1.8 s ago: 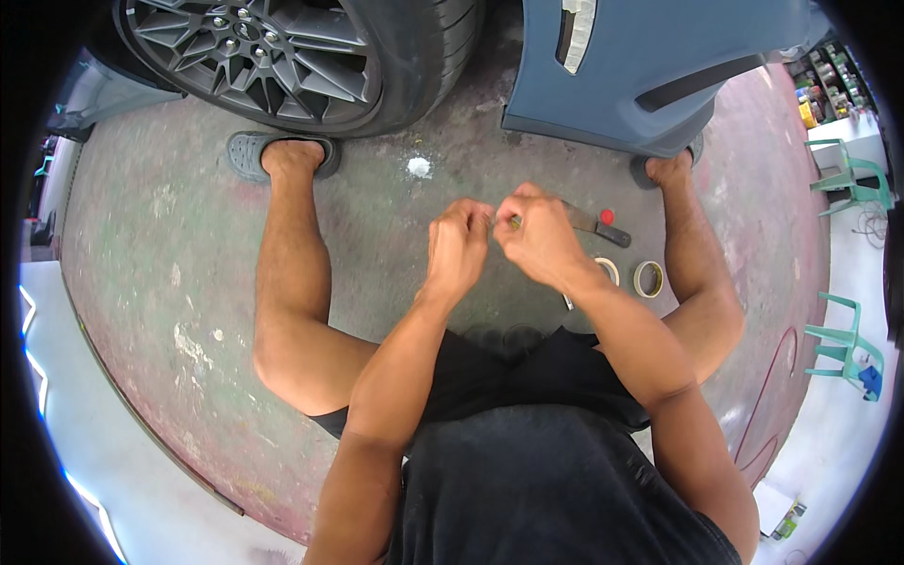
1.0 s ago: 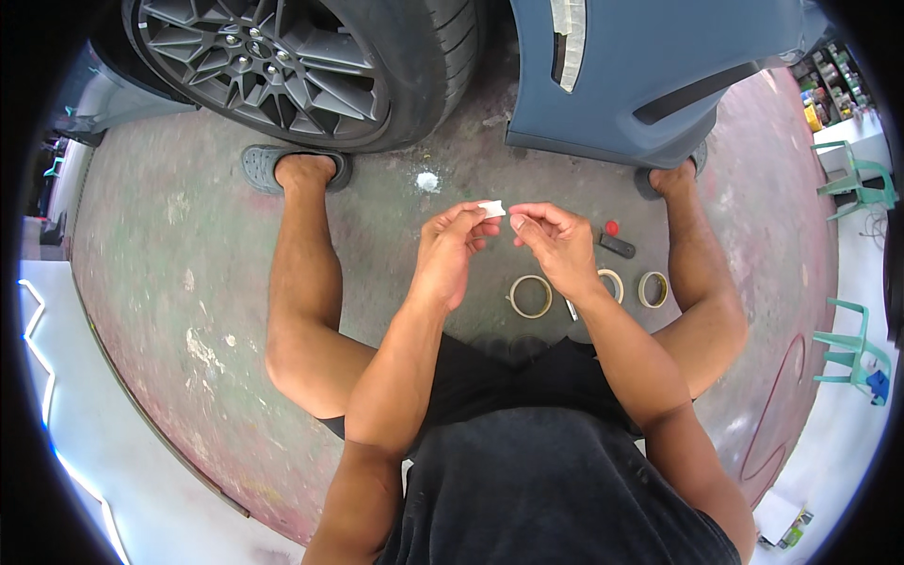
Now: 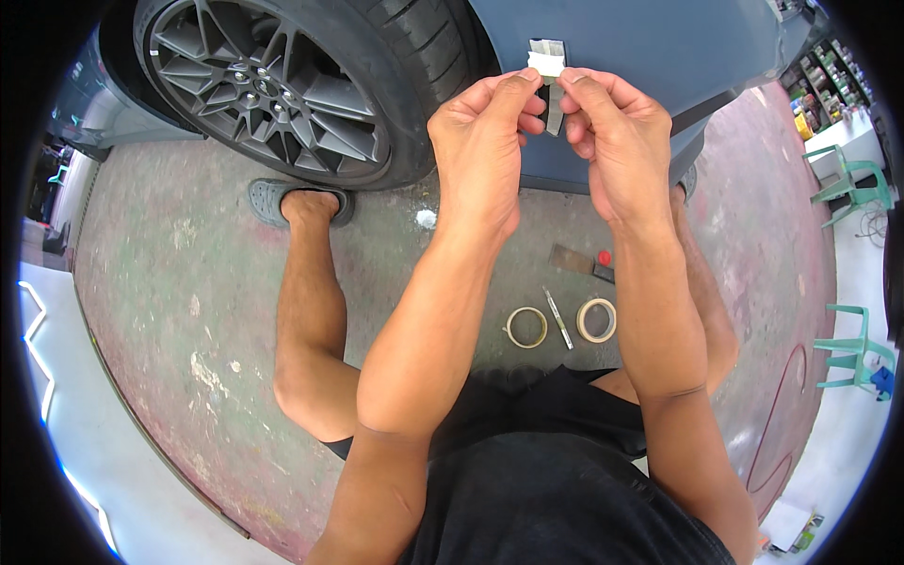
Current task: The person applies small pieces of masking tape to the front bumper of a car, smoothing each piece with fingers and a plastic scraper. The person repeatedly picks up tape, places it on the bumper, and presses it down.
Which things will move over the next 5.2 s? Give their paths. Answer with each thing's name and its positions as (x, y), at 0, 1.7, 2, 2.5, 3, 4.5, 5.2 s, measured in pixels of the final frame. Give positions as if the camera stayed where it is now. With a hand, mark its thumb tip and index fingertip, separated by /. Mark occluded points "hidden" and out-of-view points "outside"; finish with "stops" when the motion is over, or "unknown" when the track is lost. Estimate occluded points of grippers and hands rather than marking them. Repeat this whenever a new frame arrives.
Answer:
piece of white masking tape: (545, 62) (549, 55) (554, 54) (551, 52) (549, 50) (527, 103) (553, 134)
left hand: (529, 73)/(541, 87) (534, 56)/(541, 72) (537, 52)/(541, 66) (531, 50)/(539, 67) (528, 48)/(534, 65) (510, 104)/(516, 104) (534, 139)/(538, 134)
right hand: (570, 74)/(559, 79) (575, 65)/(565, 74) (580, 64)/(565, 73) (575, 60)/(564, 73) (572, 57)/(560, 70) (594, 119)/(577, 114) (566, 144)/(561, 147)

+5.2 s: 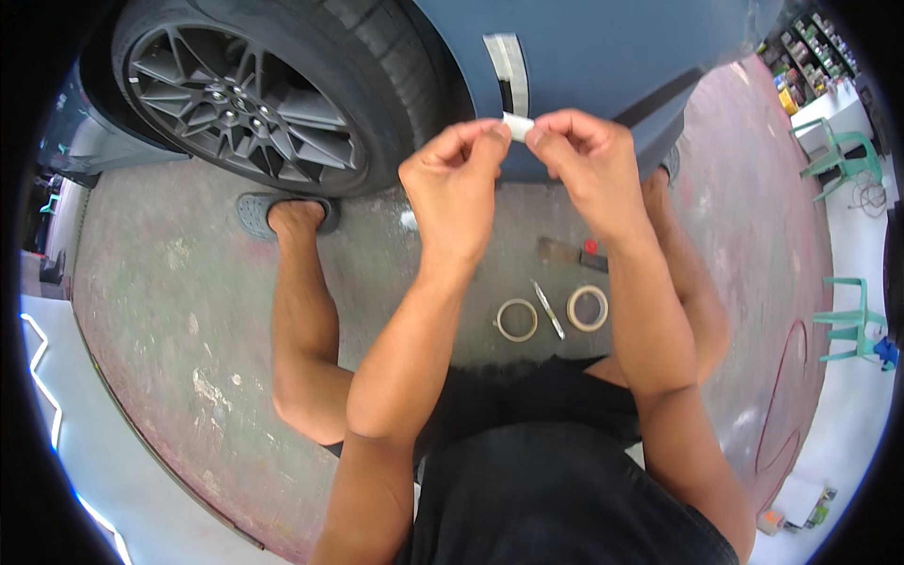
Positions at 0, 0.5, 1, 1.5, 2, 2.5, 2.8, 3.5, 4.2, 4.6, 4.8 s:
piece of white masking tape: (517, 127) (522, 202) (507, 203) (485, 192) (500, 204) (507, 214) (509, 215) (494, 206) (480, 197) (484, 199) (497, 206)
left hand: (498, 134)/(503, 128) (511, 199)/(512, 194) (503, 209)/(503, 208) (473, 197)/(479, 194) (489, 211)/(492, 204) (500, 206)/(500, 207) (505, 207)/(505, 209) (508, 207)/(506, 212) (472, 186)/(481, 192) (476, 198)/(482, 195) (495, 206)/(497, 204)
right hand: (531, 135)/(527, 139) (533, 203)/(532, 210) (522, 205)/(521, 213) (539, 189)/(535, 188) (515, 202)/(517, 203) (519, 208)/(518, 208) (521, 210)/(520, 208) (521, 213)/(523, 213) (529, 214)/(528, 210) (542, 211)/(533, 207) (524, 216)/(519, 200)

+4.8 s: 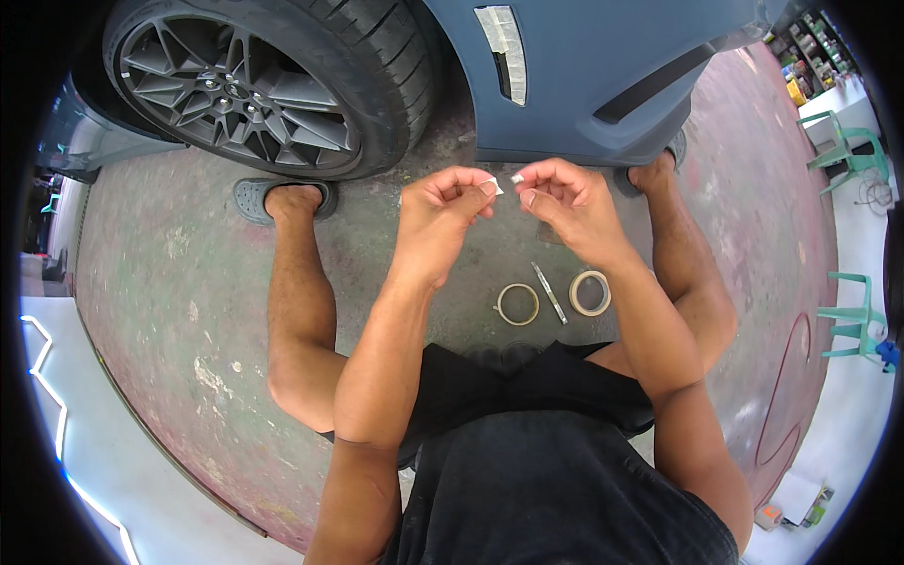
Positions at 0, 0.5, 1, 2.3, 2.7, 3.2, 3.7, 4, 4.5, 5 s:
piece of white masking tape: (494, 186) (505, 198) hidden (453, 221) (459, 226) (472, 215) (483, 198) (506, 123) (493, 30) (497, 18)
tiny scrap of masking tape: (517, 178) (509, 169) (507, 172) (562, 235) (558, 230) (556, 231) stops
left hand: (492, 187)/(495, 185) (502, 200)/(503, 200) (510, 206)/(509, 200) (451, 228)/(453, 213) (458, 231)/(459, 219) (465, 219)/(459, 193) (474, 203)/(461, 167) (478, 145)/(491, 141) (473, 39)/(492, 48) (482, 29)/(496, 45)
right hand: (523, 197)/(518, 180) (514, 204)/(510, 172) (516, 207)/(505, 175) (561, 234)/(561, 232) (563, 230)/(570, 225) (508, 220)/(503, 219) (492, 207)/(491, 208) (520, 132)/(512, 138) (508, 40)/(503, 50) (521, 26)/(516, 41)

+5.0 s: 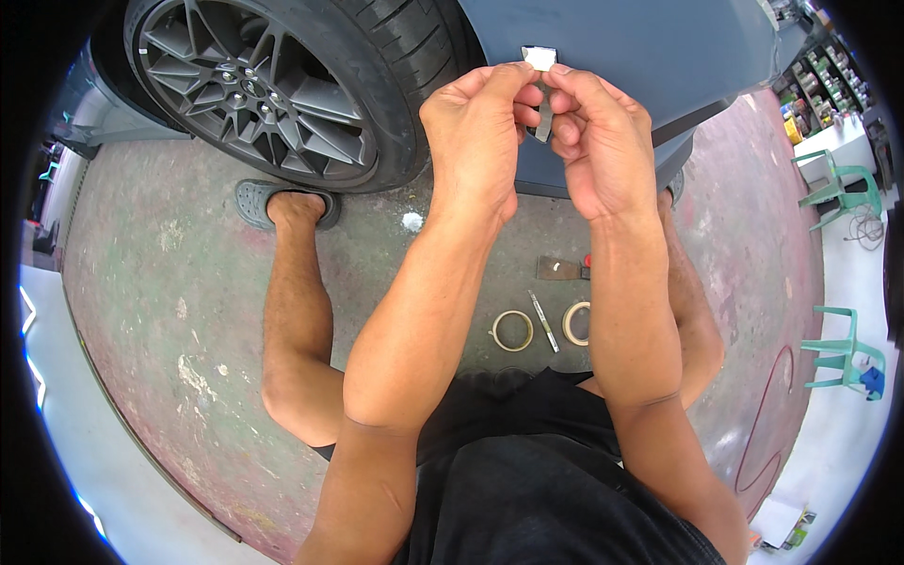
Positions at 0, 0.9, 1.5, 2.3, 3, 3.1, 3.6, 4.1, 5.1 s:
right hand: (562, 69)/(554, 82) (560, 65)/(553, 79) (561, 62)/(550, 75) (559, 63)/(552, 76) (553, 57)/(544, 70) (554, 56)/(545, 70) (553, 55)/(544, 69) (551, 55)/(542, 68) (558, 63)/(549, 75)

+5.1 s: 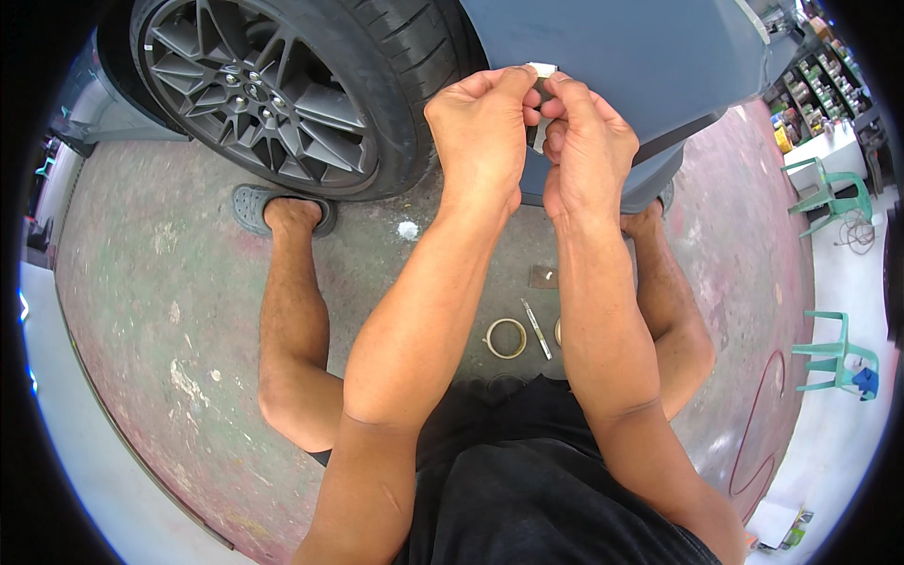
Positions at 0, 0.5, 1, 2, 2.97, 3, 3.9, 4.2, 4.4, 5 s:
piece of white masking tape: (542, 69) (540, 67) (541, 67) (538, 66) (570, 88) stops
left hand: (532, 72)/(536, 84) (524, 75)/(533, 91) (529, 74)/(536, 86) (529, 73)/(531, 86) (377, 140)/(311, 116) (363, 147)/(286, 125) (486, 214)/(472, 185) (480, 208)/(470, 185) (476, 205)/(468, 185) (460, 200)/(458, 190)
right hand: (558, 78)/(549, 89) (558, 76)/(548, 86) (559, 75)/(548, 87) (554, 72)/(545, 84) (683, 216)/(692, 215) (686, 232)/(698, 230) (686, 273)/(681, 292) (713, 279)/(679, 313) (726, 282)/(680, 321) (729, 287)/(671, 330)

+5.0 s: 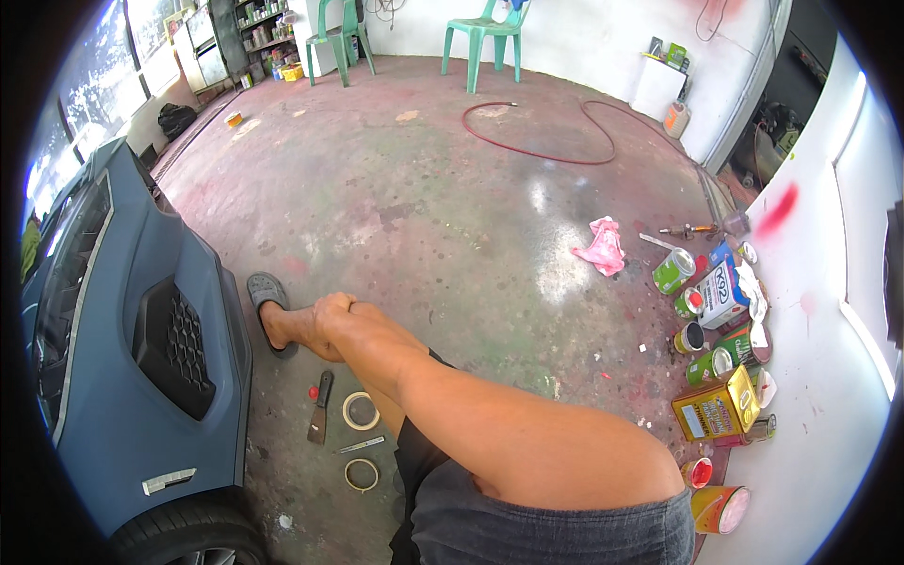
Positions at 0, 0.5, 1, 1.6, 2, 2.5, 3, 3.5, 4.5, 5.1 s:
left hand: (258, 480)/(251, 480) (262, 554)/(262, 553) outside (160, 498)/(146, 507) (150, 473)/(158, 472) (149, 472)/(156, 472) (150, 472)/(153, 470) (151, 478)/(152, 472) stops
right hand: (277, 304)/(333, 349) (272, 325)/(268, 299) (270, 314)/(261, 312) (268, 322)/(260, 320) (269, 319)/(259, 318) (270, 321)/(263, 318) (270, 324)/(264, 319) (274, 323)/(270, 316) (148, 468)/(153, 467) (145, 470)/(151, 470)

